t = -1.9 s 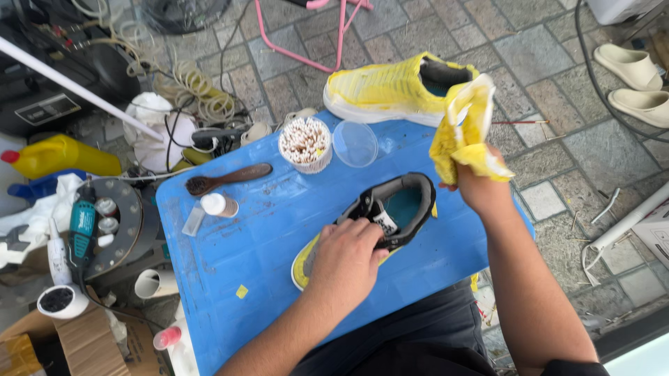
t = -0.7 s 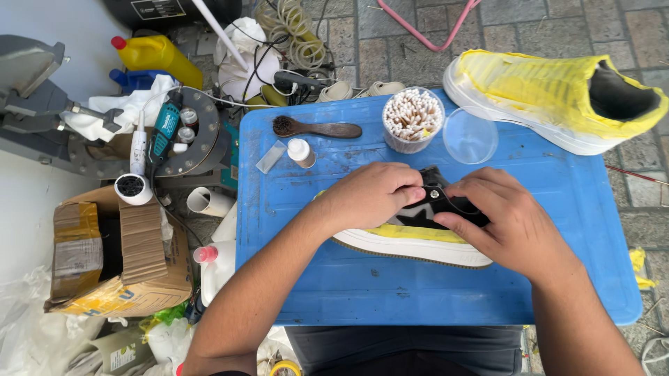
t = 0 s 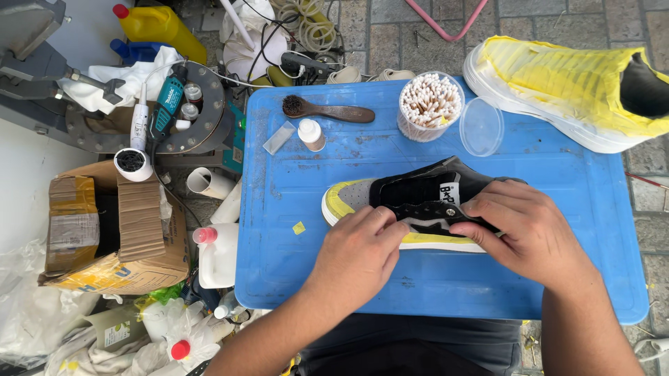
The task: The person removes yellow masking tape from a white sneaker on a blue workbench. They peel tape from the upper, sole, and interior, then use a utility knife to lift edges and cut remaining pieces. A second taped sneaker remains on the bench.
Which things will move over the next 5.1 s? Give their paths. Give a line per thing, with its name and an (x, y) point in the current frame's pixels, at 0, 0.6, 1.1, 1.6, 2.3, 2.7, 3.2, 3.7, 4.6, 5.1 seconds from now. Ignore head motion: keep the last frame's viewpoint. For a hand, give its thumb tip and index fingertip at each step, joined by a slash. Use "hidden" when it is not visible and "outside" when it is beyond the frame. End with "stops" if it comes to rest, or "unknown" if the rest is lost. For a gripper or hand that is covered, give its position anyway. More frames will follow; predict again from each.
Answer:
black and grey sneaker with white sole: (418, 211) (420, 223) (417, 215) (414, 211) (421, 204) (428, 213) (433, 233) (410, 227) (363, 239) (373, 244)
long strip of yellow masking tape: (431, 239) (418, 257) (442, 278) (455, 276) (561, 251) (571, 229) (558, 257) (516, 228) (550, 220) (567, 230)
left hand: (397, 244)/(405, 230) (397, 265)/(390, 253) (448, 322)/(438, 315) (459, 312)/(458, 295) (446, 248)/(453, 238) (427, 258)/(450, 257) (488, 329)/(449, 280) (438, 328)/(438, 311) (295, 279)/(294, 274) (347, 263)/(355, 245)
right hand: (454, 231)/(469, 213) (442, 259)/(461, 249) (428, 252)/(447, 239) (455, 290)/(456, 274) (607, 256)/(617, 265) (629, 223)/(636, 226) (595, 228)/(598, 221) (599, 198)/(582, 203) outside outside

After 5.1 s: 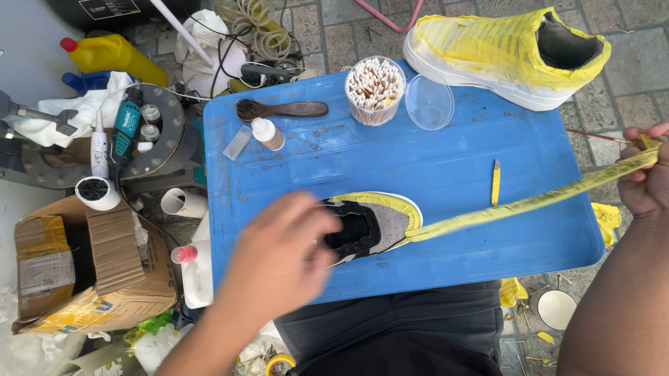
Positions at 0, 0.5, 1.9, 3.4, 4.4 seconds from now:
black and grey sneaker with white sole: (340, 230) (324, 232) (339, 244) (346, 226) (349, 204)
long strip of yellow masking tape: (538, 201) (557, 189) (400, 186) (620, 188) hidden
left hand: (318, 252)/(323, 233) (410, 237)/(409, 223) (396, 149)/(386, 146) (310, 207)/(296, 199) (321, 205)/(312, 186)
right hand: (660, 157)/(651, 153) outside (379, 199)/(367, 178) (620, 240)/(631, 237) (521, 195)/(544, 185)

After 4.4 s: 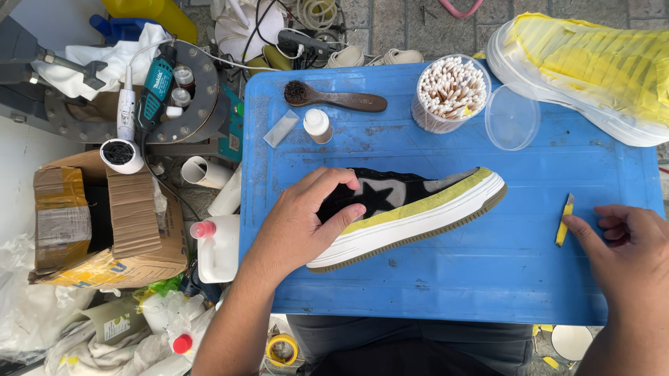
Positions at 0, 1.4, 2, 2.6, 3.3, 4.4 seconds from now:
black and grey sneaker with white sole: (395, 214) (403, 195) stops
yellow utility knife: (565, 220) (495, 185) (479, 208) (493, 210) (433, 214) (436, 217)
left hand: (364, 213)/(356, 188) (400, 192)/(368, 168) (403, 192)/(371, 172) (404, 195)/(375, 173) (408, 198)/(380, 178) (408, 197)/(379, 177)
right hand: (576, 222)/(606, 216) (505, 189)/(513, 179) (487, 208)/(497, 202) (486, 215)/(492, 213) (425, 229)/(426, 218) (439, 227)/(438, 219)

